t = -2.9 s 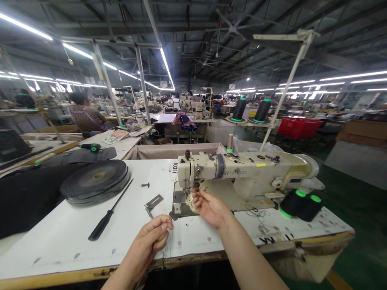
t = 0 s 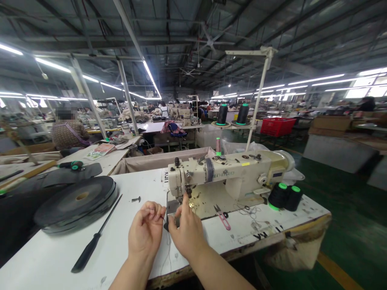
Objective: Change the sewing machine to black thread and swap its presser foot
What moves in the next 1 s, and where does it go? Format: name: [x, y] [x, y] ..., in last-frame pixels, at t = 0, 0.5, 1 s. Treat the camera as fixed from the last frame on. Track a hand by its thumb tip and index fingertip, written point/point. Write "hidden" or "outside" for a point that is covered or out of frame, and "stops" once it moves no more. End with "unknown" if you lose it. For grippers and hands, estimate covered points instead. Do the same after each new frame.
black thread strand: [169, 216] [176, 198] [171, 199]
left hand: [152, 208]/[151, 213] [166, 195]/[165, 198] [161, 194]/[161, 197]

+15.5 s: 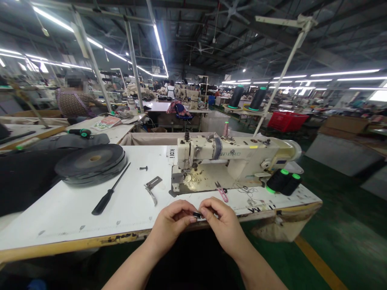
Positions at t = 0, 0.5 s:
right hand: [202, 207]/[201, 212] [220, 193]/[217, 195]

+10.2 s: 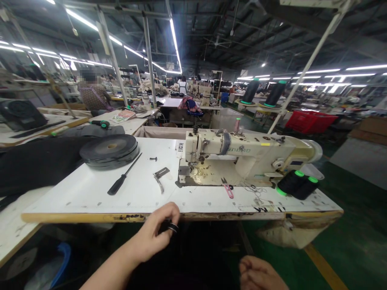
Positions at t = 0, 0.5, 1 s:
small metal bobbin: [173, 228] [198, 257] [168, 218]
left hand: [169, 231]/[168, 228] [191, 258]/[194, 252] [165, 220]/[165, 217]
right hand: [236, 272]/[229, 276] [213, 265]/[201, 253] unknown

